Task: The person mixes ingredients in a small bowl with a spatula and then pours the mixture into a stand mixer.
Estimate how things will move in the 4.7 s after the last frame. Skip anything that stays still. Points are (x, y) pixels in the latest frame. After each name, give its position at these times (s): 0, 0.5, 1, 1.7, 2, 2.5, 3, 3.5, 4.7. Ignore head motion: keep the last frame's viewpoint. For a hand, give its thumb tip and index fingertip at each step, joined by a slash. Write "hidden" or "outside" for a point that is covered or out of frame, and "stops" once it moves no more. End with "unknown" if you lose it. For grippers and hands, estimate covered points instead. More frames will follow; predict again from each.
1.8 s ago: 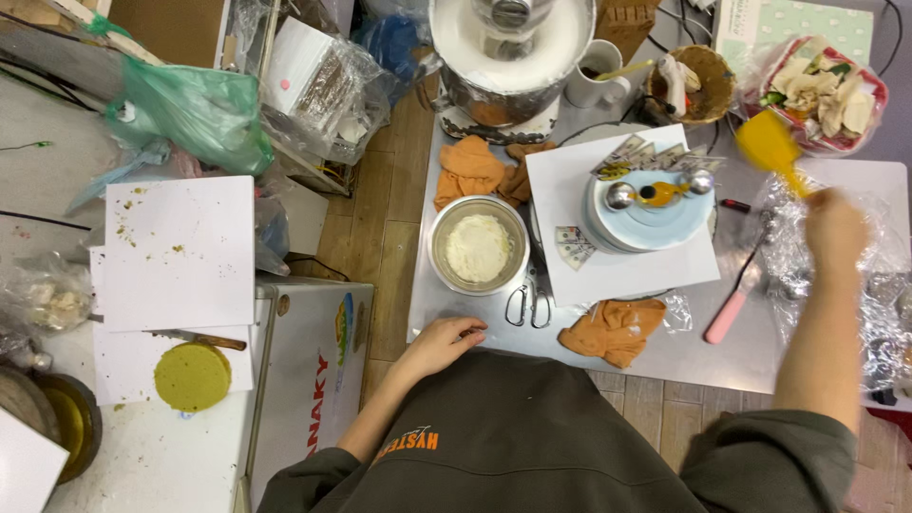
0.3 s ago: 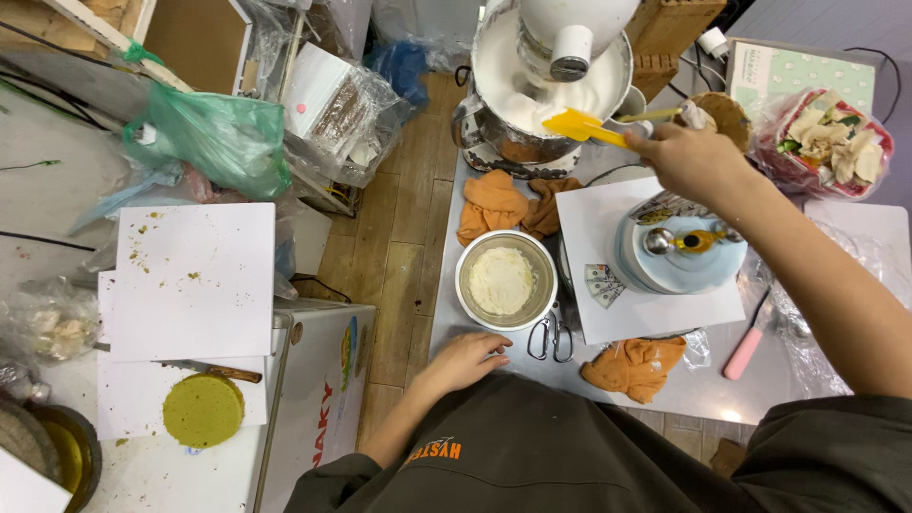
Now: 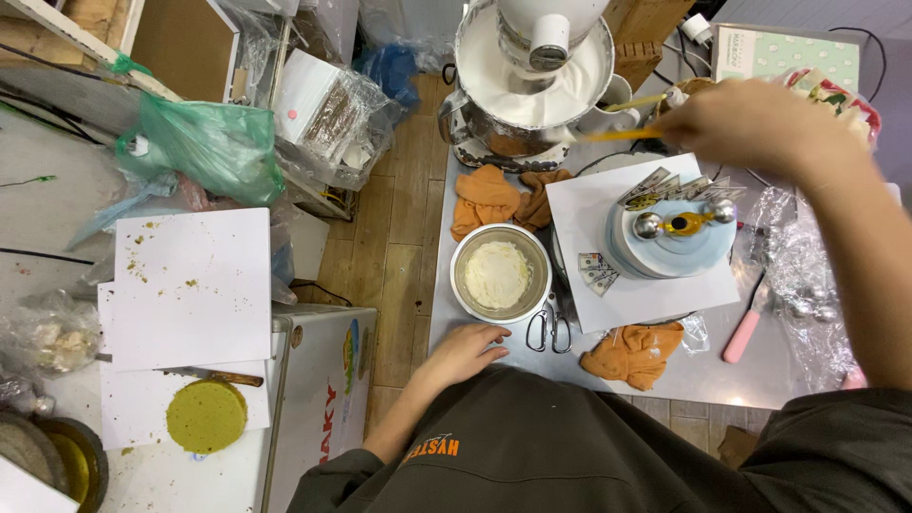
yellow spatula: (606, 135) (650, 90) (506, 246) (506, 255) stops
left hand: (505, 351)/(506, 333) (512, 360)/(514, 339) (521, 359)/(521, 339) (571, 357)/(566, 342) (553, 282)/(535, 285) (568, 373)/(561, 380) (586, 392)/(574, 398) (604, 337)/(588, 338) (742, 435)/(739, 422)
right hand: (684, 137)/(666, 133) (711, 102)/(703, 97) (555, 301)/(542, 266) (684, 308)/(674, 283) (811, 86)/(795, 80) (556, 5)/outside outside outside (774, 295)/(863, 265)

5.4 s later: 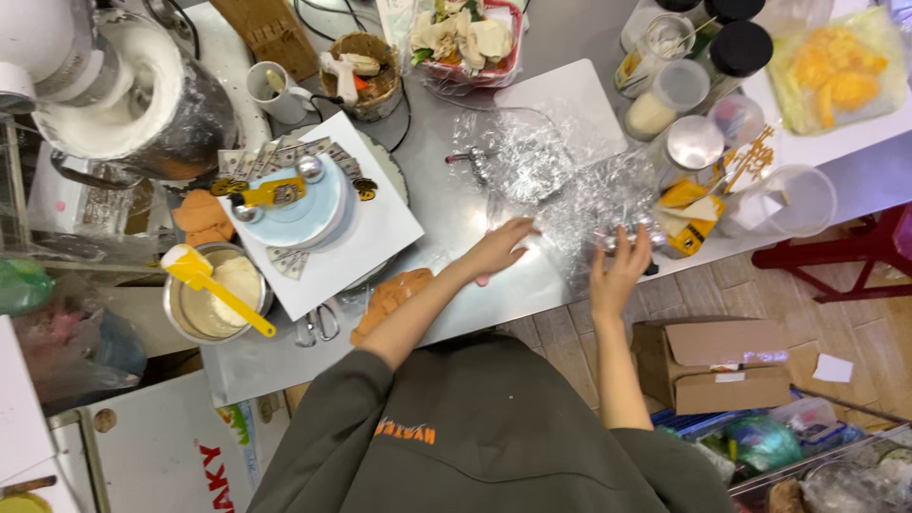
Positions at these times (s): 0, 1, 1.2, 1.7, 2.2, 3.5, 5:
clear plastic bag of silver balls: (530, 164) (544, 181) (545, 181) (487, 92) (497, 241) (507, 284) (560, 266)
silver ball topper: hidden hidden hidden hidden hidden (516, 272) (257, 214)
left hand: (525, 251)/(538, 234) (534, 168)/(520, 175) (557, 206)/(537, 201) (478, 114)/(474, 100) (486, 297)/(414, 214) (484, 307)/(442, 272) (270, 228)/(260, 218)
right hand: (598, 246)/(621, 226) (585, 254)/(606, 230) (579, 252)/(600, 227) (559, 250)/(593, 214) (519, 250)/(528, 237) (535, 264)/(541, 240) (568, 254)/(581, 243)

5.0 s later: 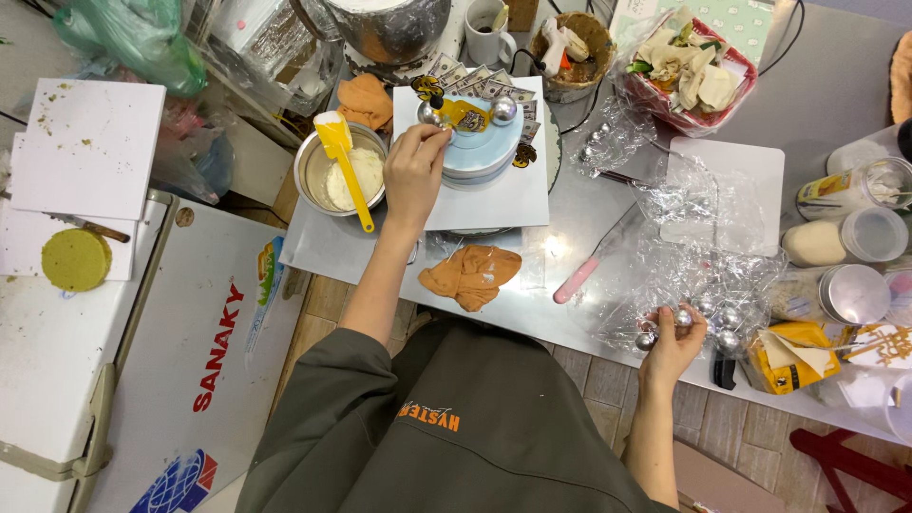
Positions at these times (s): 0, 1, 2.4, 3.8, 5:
clear plastic bag of silver balls: (648, 316) (624, 308) hidden hidden (588, 312)
silver ball topper: (443, 125) (455, 150) stops
silver ball topper: hidden hidden (563, 281) (488, 146) (500, 156)
left hand: (445, 143)/(445, 131) (570, 294)/(565, 264) (551, 280)/(555, 271) (524, 317)/(519, 314) (567, 313)/(570, 296)
right hand: (665, 310)/(683, 307) (659, 291)/(651, 277) (616, 295)/(646, 265) (499, 158)/(502, 137) (608, 288)/(601, 286)

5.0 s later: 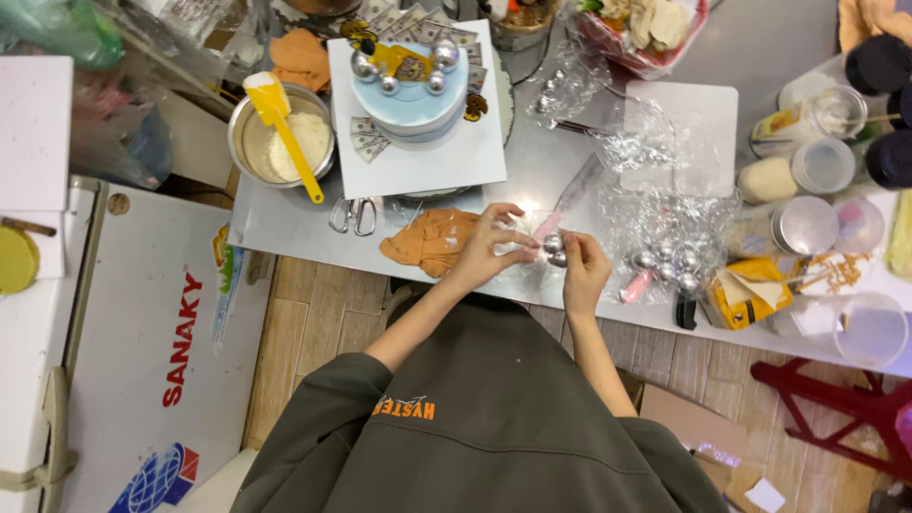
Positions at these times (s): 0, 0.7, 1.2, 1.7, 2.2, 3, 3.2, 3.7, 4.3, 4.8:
clear plastic bag of silver balls: (549, 256) (521, 254) (582, 267) (552, 279) (552, 283) (592, 251) (544, 201) stops
silver ball topper: (551, 245) (514, 249) (388, 225) (391, 143) (398, 148) (423, 209) (465, 211) (489, 235) (365, 164) (339, 167)
left hand: (529, 260)/(531, 243) (517, 262)/(504, 238) (403, 224)/(369, 240) (333, 209)/(337, 220) (410, 155)/(379, 146) (416, 221)/(404, 190) (455, 221)/(447, 184) (481, 239)/(474, 198) (373, 171)/(349, 157) (349, 169)/(335, 164)
right hand: (569, 234)/(563, 233) (527, 242)/(534, 246) (607, 239)/(602, 248) (580, 248)/(576, 255) (580, 252)/(577, 260) (614, 219)/(621, 202) (572, 211)/(588, 176) (543, 274)/(486, 222) (461, 274)/(475, 230) (507, 291)/(514, 264)

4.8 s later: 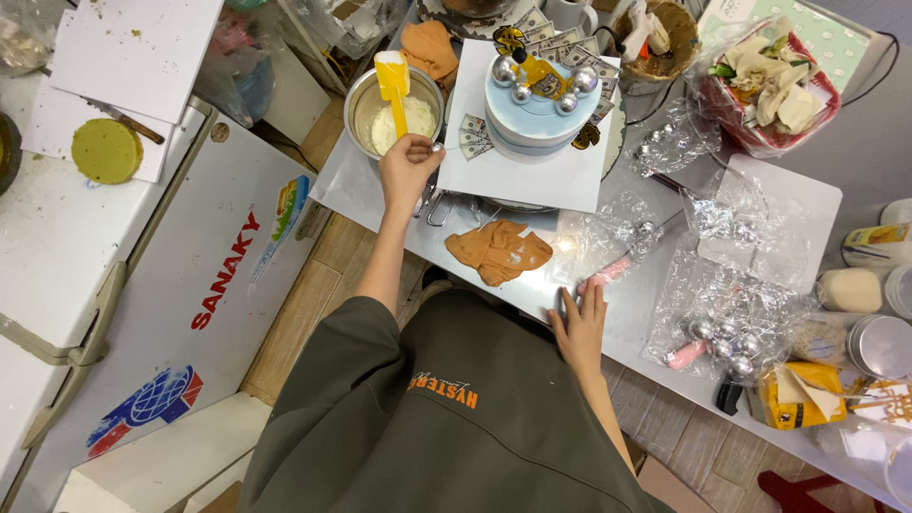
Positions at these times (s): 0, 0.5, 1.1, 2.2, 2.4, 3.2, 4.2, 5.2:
small clear plastic bag of silver balls: (673, 141) (673, 141) (673, 141) (665, 135) (666, 176) (629, 274) (583, 290) (661, 227)
silver ball topper: (435, 148) (467, 143) (482, 146) (495, 144) stops
silver ball topper: hidden hidden hidden hidden hidden (606, 266) (550, 285) (536, 266)
silver ball topper: hidden hidden hidden hidden hidden (635, 282) (568, 290) (546, 266)
left hand: (441, 153)/(430, 144) (477, 151)/(462, 143) (477, 157)/(462, 138) (637, 217)/(644, 172) (637, 252)/(651, 202) (629, 243)/(614, 212) (570, 292)/(578, 270) (541, 258)/(550, 259)
right hand: (549, 312)/(563, 289) (549, 313)/(559, 292) (619, 302)/(639, 294) (651, 328)/(653, 309) (627, 313)/(626, 292) (651, 299)/(664, 255) (583, 291)/(600, 288) (554, 280)/(556, 267)

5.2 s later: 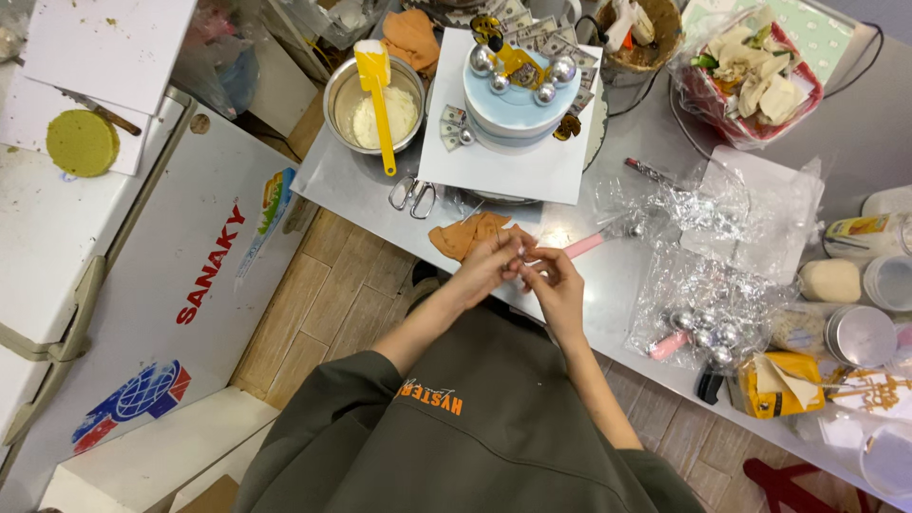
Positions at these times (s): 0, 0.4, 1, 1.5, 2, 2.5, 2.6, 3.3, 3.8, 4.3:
silver ball topper: (513, 254) (499, 241) (506, 245) (469, 222) (436, 202) (405, 183) (405, 172) (431, 116) (459, 118) (467, 116)
silver ball topper: (523, 254) (517, 237) (526, 241) (535, 254) (540, 242) (559, 205) (569, 197) stops
left hand: (517, 245)/(527, 246) (518, 236)/(529, 234) (529, 245)/(539, 236) (537, 264)/(538, 248) (486, 226)/(498, 226) (401, 178)/(407, 176) (411, 177)/(414, 165) (430, 120)/(436, 103) (454, 126)/(453, 98) (464, 120)/(458, 98)
right hand: (530, 267)/(532, 254) (536, 251)/(538, 246) (549, 254)/(551, 256) (542, 261)/(549, 238) (541, 247)/(541, 233) (556, 213)/(559, 199) (566, 202)/(569, 189) stops

